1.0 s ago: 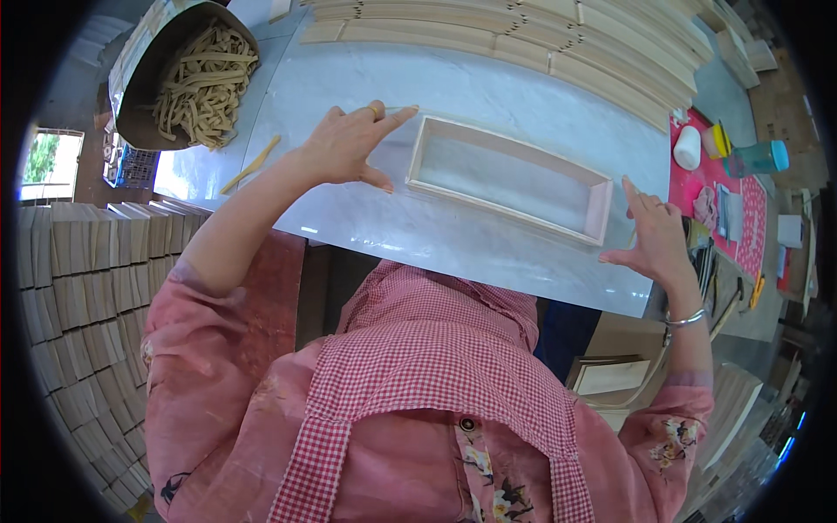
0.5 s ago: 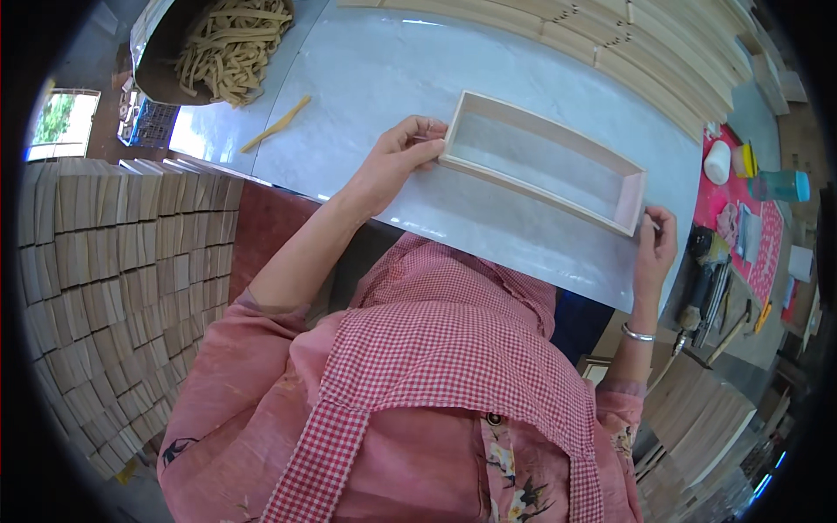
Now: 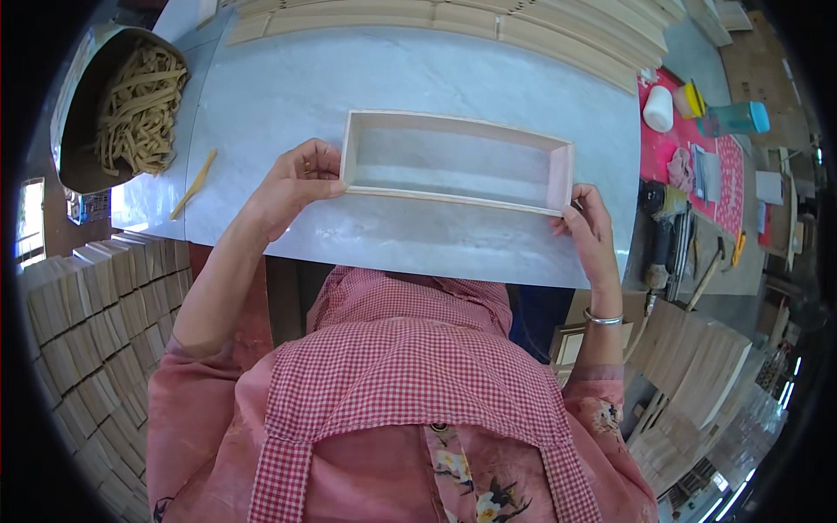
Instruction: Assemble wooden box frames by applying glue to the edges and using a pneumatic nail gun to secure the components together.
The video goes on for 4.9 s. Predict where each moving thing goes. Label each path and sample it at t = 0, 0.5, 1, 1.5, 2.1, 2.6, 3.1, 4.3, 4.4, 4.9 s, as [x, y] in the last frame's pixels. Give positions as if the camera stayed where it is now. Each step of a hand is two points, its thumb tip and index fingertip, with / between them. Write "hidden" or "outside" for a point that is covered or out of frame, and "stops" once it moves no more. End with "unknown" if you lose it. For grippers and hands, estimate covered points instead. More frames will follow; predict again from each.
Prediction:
rectangular wooden box frame: [458, 161] [461, 160] [456, 145] [457, 148] [452, 143] stops
white glue bottle with red nozzle: [658, 109] [658, 109] [658, 109] [658, 109] [659, 101] [627, 148] [438, 188] [432, 120] [433, 119] [514, 133]
left hand: [337, 187]/[344, 159] [320, 164]/[330, 162] [344, 170]/[350, 150] [342, 177]/[347, 146] [244, 194]/[250, 196] [262, 178]/[273, 200] [237, 193]/[245, 220] unknown
right hand: [568, 206]/[564, 194] [597, 197]/[588, 179] [583, 174]/[569, 166] [561, 202]/[564, 171] [645, 98]/[663, 111] [633, 162]/[648, 151] [444, 208]/[476, 152] [431, 133]/[468, 92] [434, 132]/[472, 92] [512, 142]/[550, 112]

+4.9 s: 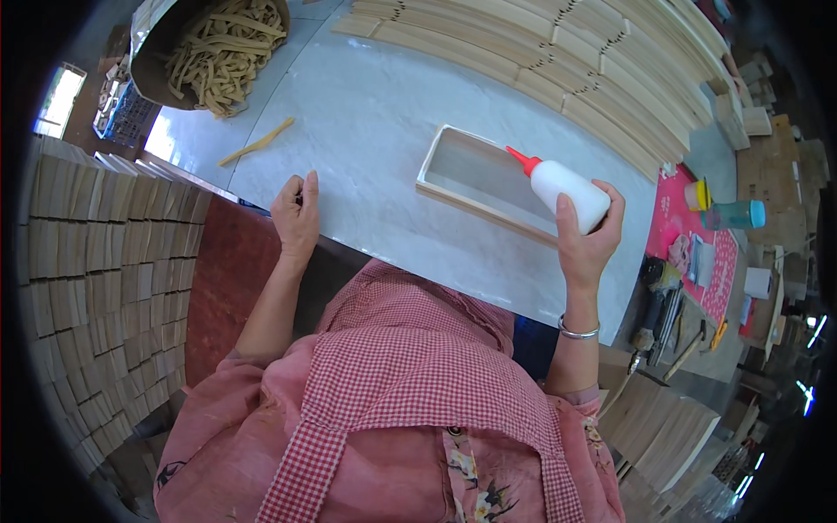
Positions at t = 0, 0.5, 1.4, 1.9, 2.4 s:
white glue bottle with red nozzle: [566, 192] [618, 233] [633, 288] [551, 263] [506, 232]
left hand: [311, 177]/[304, 201] [306, 175]/[300, 200] [304, 172]/[297, 198] [332, 169]/[317, 182] [328, 168]/[313, 183]
right hand: [561, 199]/[595, 183] [613, 237]/[642, 229] [630, 293]/[655, 285] [553, 274]/[582, 252] [500, 241]/[538, 215]

